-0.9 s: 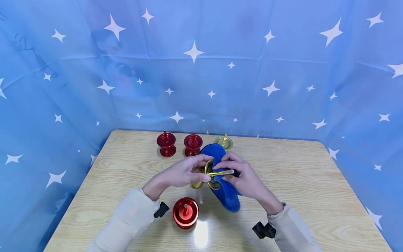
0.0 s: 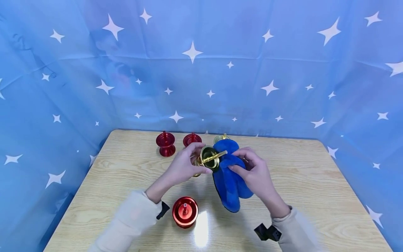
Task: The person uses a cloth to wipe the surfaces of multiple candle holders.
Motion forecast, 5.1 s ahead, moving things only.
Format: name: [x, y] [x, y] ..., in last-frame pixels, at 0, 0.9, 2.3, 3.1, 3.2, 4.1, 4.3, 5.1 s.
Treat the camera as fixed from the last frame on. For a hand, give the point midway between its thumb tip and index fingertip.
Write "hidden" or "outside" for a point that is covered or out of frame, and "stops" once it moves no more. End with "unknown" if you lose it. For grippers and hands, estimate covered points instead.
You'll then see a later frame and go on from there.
gold candle holder: [207, 160] [210, 169] [209, 162] [209, 166] [209, 164] [208, 173] [210, 182] [198, 157]
blue cloth: [230, 175] [228, 177] [219, 185] [222, 183] [219, 188] [222, 185] [218, 170] [227, 180]
left hand: [214, 158] [218, 162] [219, 159] [215, 163] [215, 160] [219, 171] [217, 179] [204, 150]
right hand: [235, 161] [227, 163] [229, 162] [227, 164] [227, 164] [226, 171] [223, 170] [232, 168]

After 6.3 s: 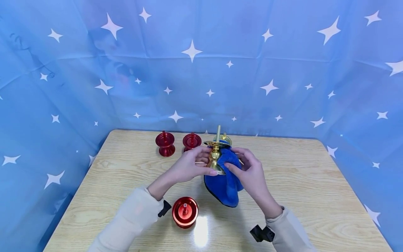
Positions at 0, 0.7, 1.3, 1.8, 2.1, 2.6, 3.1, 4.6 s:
right hand: [233, 157] [235, 160] [234, 161] [231, 163] [230, 163] [233, 163] stops

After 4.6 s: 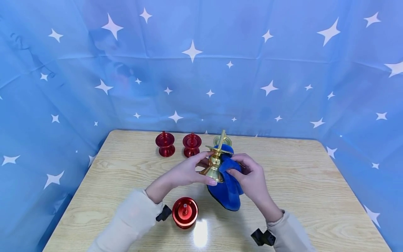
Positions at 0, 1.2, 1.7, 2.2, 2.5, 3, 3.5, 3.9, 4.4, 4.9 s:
gold candle holder: [215, 160] [217, 164] [202, 162] [192, 172] stops
red candle holder: [192, 145] [192, 145] [192, 145] [192, 145] [192, 145] [192, 145] [192, 145] [190, 147] [184, 146] [205, 146]
blue cloth: [229, 179] [231, 177] [238, 174] [256, 176] [258, 179] [259, 180] [256, 180] [256, 181] [256, 179] [251, 163]
left hand: [221, 166] [217, 154] [201, 157] [192, 168] [192, 170] [188, 160] [187, 146] [186, 146] [183, 142] [204, 141]
right hand: [233, 165] [235, 168] [249, 164] [268, 163] [271, 166] [271, 166] [270, 168] [269, 169] [268, 167] [268, 153]

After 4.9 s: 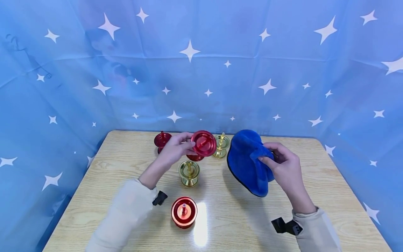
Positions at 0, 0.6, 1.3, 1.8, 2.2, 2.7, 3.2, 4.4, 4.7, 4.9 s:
red candle holder: [201, 146] [215, 160] [216, 167] [218, 167] [217, 167] [220, 166] [217, 167] [215, 172] stops
blue cloth: [249, 162] [234, 169] [235, 174] [233, 176] [235, 174] [241, 173] [233, 173] [230, 170] stops
left hand: [202, 140] [219, 155] [224, 163] [225, 162] [225, 162] [223, 160] [224, 157] [225, 159] stops
right hand: [266, 152] [239, 158] [232, 168] [233, 167] [235, 167] [247, 161] [238, 164] [229, 172] stops

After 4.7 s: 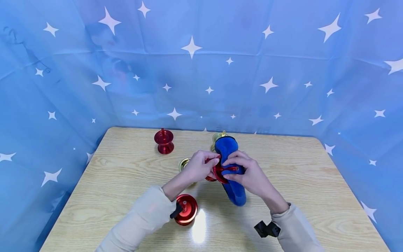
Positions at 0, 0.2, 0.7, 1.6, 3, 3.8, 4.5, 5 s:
red candle holder: [217, 172] [217, 171] [218, 172] [214, 159] [219, 171] [217, 156] [216, 159] [217, 166]
blue cloth: [231, 170] [231, 170] [235, 173] [231, 166] [227, 158] [226, 177] [228, 174] [232, 166]
left hand: [226, 159] [226, 159] [227, 159] [218, 151] [222, 162] [219, 154] [222, 152] [221, 158]
right hand: [228, 171] [228, 171] [233, 171] [238, 162] [236, 166] [235, 162] [239, 160] [238, 163]

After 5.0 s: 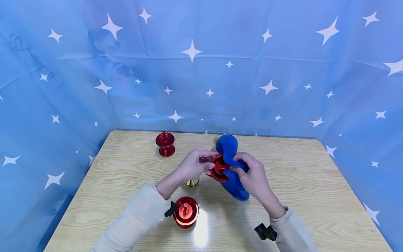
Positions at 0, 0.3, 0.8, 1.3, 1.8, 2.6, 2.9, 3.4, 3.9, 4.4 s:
red candle holder: [217, 168] [218, 175] [214, 161] [216, 174] [214, 159] [216, 161] [215, 161] [210, 150] [218, 152] [220, 153]
blue cloth: [232, 167] [224, 161] [230, 180] [232, 175] [227, 175] [231, 177] stops
left hand: [222, 160] [221, 165] [216, 157] [219, 161] [218, 155] [222, 157] [220, 159] [215, 147] [223, 155] [223, 158]

